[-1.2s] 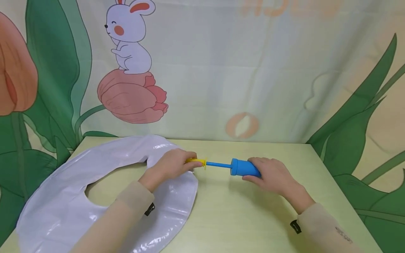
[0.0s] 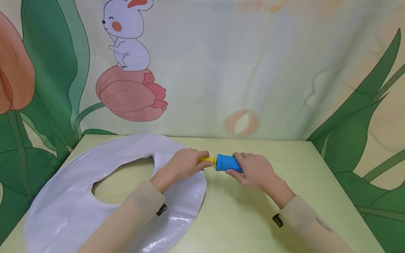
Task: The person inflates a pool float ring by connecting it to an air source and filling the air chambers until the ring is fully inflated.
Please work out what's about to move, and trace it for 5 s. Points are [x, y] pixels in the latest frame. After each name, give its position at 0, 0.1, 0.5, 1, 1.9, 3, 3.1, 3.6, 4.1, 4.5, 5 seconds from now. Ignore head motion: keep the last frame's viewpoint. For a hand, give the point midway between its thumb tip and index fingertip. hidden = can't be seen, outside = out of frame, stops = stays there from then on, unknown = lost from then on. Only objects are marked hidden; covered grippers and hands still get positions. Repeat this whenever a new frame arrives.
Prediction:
blue hand air pump with yellow nozzle: [223, 162] [223, 163] [238, 164] [246, 162] [221, 162] [235, 158] [231, 156] [222, 159] [247, 157] [237, 160] [222, 159]
left hand: [203, 161] [203, 161] [195, 159] [193, 157] [202, 160] [196, 156] [198, 155] [200, 157] [190, 154] [195, 156] [203, 157]
right hand: [224, 162] [223, 163] [238, 162] [245, 159] [223, 160] [234, 157] [231, 155] [224, 157] [246, 156] [236, 158] [222, 158]

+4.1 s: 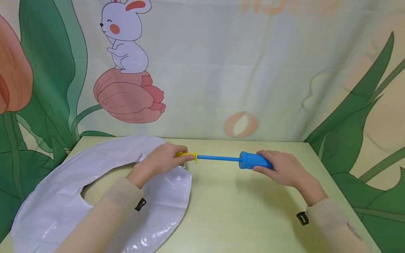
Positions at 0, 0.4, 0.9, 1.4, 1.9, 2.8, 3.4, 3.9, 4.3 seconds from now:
blue hand air pump with yellow nozzle: [245, 160] [235, 163] [220, 162] [241, 165] [236, 164] [237, 164] [235, 163] [216, 165] [229, 168]
white inflatable pool ring: [70, 203] [70, 203] [78, 202] [69, 202] [70, 201] [69, 202] [68, 202] [73, 202] [68, 202]
left hand: [188, 157] [193, 159] [200, 160] [190, 161] [195, 161] [189, 161] [190, 160] [199, 163] [193, 163]
right hand: [244, 159] [234, 161] [220, 161] [240, 162] [235, 161] [237, 161] [235, 162] [218, 163] [230, 167]

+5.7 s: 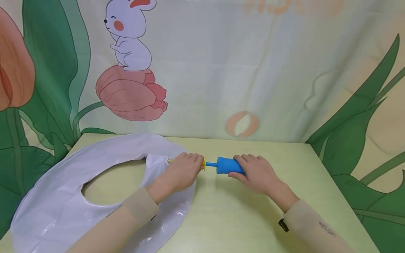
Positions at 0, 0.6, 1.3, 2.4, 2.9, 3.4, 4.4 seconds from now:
blue hand air pump with yellow nozzle: [223, 165] [242, 159] [221, 163] [220, 161] [241, 159] [238, 155] [247, 160]
left hand: [198, 163] [196, 157] [201, 162] [204, 160] [196, 158] [199, 154] [193, 157]
right hand: [225, 162] [241, 157] [221, 162] [220, 158] [238, 157] [237, 153] [243, 158]

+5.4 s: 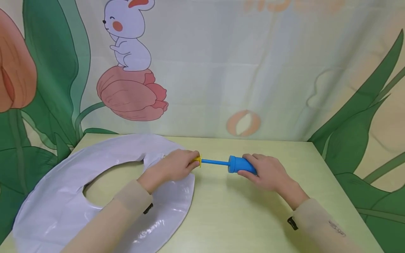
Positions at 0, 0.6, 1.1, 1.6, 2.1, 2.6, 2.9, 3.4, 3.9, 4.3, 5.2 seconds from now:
blue hand air pump with yellow nozzle: [234, 164] [234, 158] [225, 161] [245, 161] [220, 159] [237, 161] [244, 161] [220, 165] [244, 163] [236, 162] [246, 160]
left hand: [194, 160] [202, 157] [199, 158] [193, 156] [203, 158] [191, 157] [194, 156] [203, 162] [193, 159] [200, 160] [190, 156]
right hand: [232, 161] [231, 157] [225, 159] [242, 158] [219, 157] [235, 159] [240, 158] [219, 162] [240, 161] [233, 159] [242, 158]

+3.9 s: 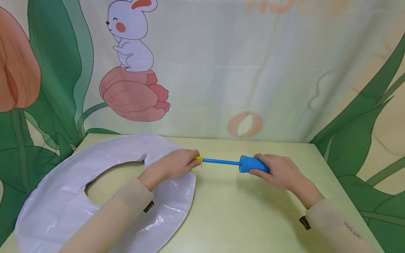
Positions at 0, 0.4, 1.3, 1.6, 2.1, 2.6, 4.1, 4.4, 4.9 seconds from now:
blue hand air pump with yellow nozzle: [246, 164] [238, 163] [248, 161] [240, 161] [220, 165] [249, 164] [243, 160] [228, 160] [235, 164]
left hand: [194, 160] [202, 161] [192, 157] [197, 157] [201, 162] [193, 158] [196, 156] [204, 159] [201, 161]
right hand: [241, 162] [235, 161] [244, 159] [237, 159] [221, 162] [245, 161] [239, 157] [227, 159] [233, 161]

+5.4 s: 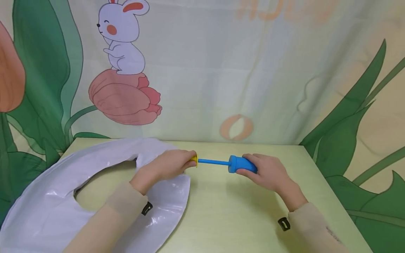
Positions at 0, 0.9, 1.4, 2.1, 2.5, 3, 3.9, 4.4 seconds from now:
blue hand air pump with yellow nozzle: [234, 164] [238, 167] [225, 169] [236, 165] [231, 165] [217, 167] [220, 164] [225, 168]
left hand: [190, 162] [187, 164] [195, 165] [187, 162] [194, 163] [197, 165] [197, 163] [191, 165]
right hand: [231, 162] [234, 164] [223, 164] [233, 163] [228, 163] [218, 165] [219, 162] [223, 166]

